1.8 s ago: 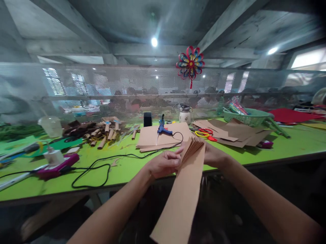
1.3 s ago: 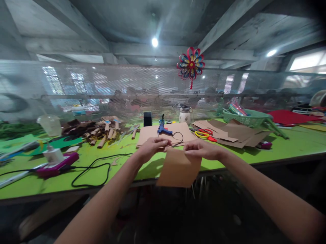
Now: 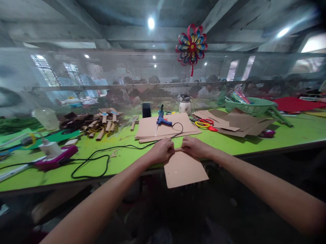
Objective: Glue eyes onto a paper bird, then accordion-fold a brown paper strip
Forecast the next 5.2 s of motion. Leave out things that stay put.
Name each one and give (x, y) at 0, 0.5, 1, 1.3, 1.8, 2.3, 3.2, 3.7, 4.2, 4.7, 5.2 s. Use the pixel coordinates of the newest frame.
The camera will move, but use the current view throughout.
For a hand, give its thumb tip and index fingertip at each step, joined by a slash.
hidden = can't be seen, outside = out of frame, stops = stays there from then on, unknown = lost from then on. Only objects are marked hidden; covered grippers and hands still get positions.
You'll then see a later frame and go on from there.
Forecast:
left hand: (173, 151)/(171, 153) (171, 151)/(170, 154) (168, 152)/(168, 153) (168, 152)/(167, 153) (169, 151)/(167, 153) (164, 152)/(167, 154) (165, 150)/(166, 151) (164, 151)/(165, 153) (163, 152)/(165, 155) (171, 152)/(168, 153) (172, 148)/(168, 153)
right hand: (181, 149)/(183, 151) (183, 150)/(184, 151) (184, 151)/(185, 149) (183, 150)/(185, 149) (184, 149)/(185, 150) (188, 148)/(188, 151) (189, 148)/(188, 151) (191, 149)/(189, 152) (195, 152)/(192, 155) (189, 152)/(189, 155) (189, 155)/(189, 156)

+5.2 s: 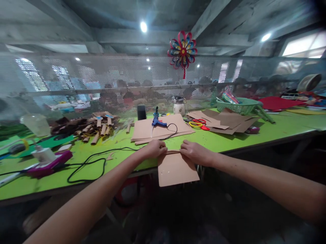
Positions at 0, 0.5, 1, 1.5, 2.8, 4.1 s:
brown paper strip: (177, 168) (175, 170) (176, 164) (178, 164) (177, 163) (175, 159)
left hand: (167, 148)/(163, 153) (174, 151)/(167, 154) (174, 147)/(170, 151) (167, 150)/(171, 150) (163, 151)/(159, 155) (166, 151)/(166, 152)
right hand: (183, 154)/(183, 155) (184, 153)/(179, 152) (179, 145)/(176, 141) (178, 147)/(178, 149) (181, 143)/(188, 148) (176, 140)/(177, 142)

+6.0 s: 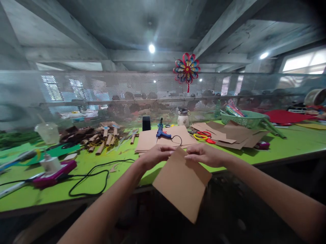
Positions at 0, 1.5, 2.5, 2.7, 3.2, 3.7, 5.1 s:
brown paper strip: (182, 182) (180, 176) (181, 173) (181, 174) (181, 177) (186, 184) (182, 188)
right hand: (186, 160)/(190, 164) (180, 163)/(179, 165) (195, 165)/(193, 169) (195, 166)/(193, 169) (191, 167)/(190, 168) (192, 163)/(191, 164) (187, 170)/(189, 170)

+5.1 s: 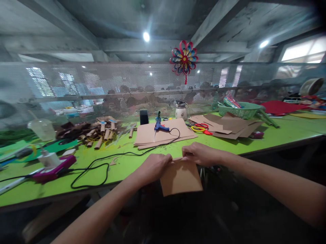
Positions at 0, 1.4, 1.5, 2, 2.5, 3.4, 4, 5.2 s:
brown paper strip: (180, 177) (178, 166) (178, 161) (187, 166) (177, 168) stops
left hand: (171, 164)/(167, 166) (182, 145)/(179, 159) (184, 144)/(181, 154) (179, 150)/(177, 156) (172, 155)/(173, 157) (172, 156)/(171, 157) (167, 156)/(170, 159) (166, 158)/(168, 162)
right hand: (185, 160)/(186, 160) (184, 155)/(186, 156) (181, 157)/(183, 157) (190, 142)/(186, 144) (180, 154)/(178, 155) (176, 155)/(175, 157) (179, 157)/(178, 158) (183, 159)/(182, 158)

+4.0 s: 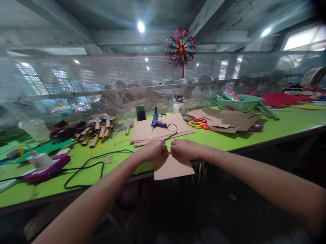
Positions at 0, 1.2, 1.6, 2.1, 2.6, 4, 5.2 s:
left hand: (163, 153)/(166, 155) (163, 155)/(164, 159) (162, 156)/(163, 159) (155, 155)/(159, 159) (164, 148)/(161, 153) (172, 156)/(171, 159) (166, 159)/(169, 161)
right hand: (175, 153)/(175, 154) (179, 155)/(179, 155) (181, 155)/(180, 155) (182, 154)/(180, 155) (176, 151)/(176, 152) (177, 153)/(179, 155) (176, 158)/(173, 160)

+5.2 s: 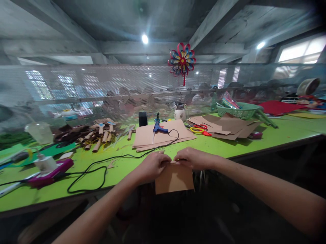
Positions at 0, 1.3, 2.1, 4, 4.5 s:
brown paper strip: (174, 178) (173, 169) (173, 166) (193, 179) (168, 164)
left hand: (169, 164)/(172, 166) (163, 157)/(161, 161) (160, 159)/(162, 159) (175, 175)/(183, 174) (174, 170)/(182, 167)
right hand: (179, 163)/(175, 165) (176, 156)/(179, 158) (177, 155)/(177, 156) unknown

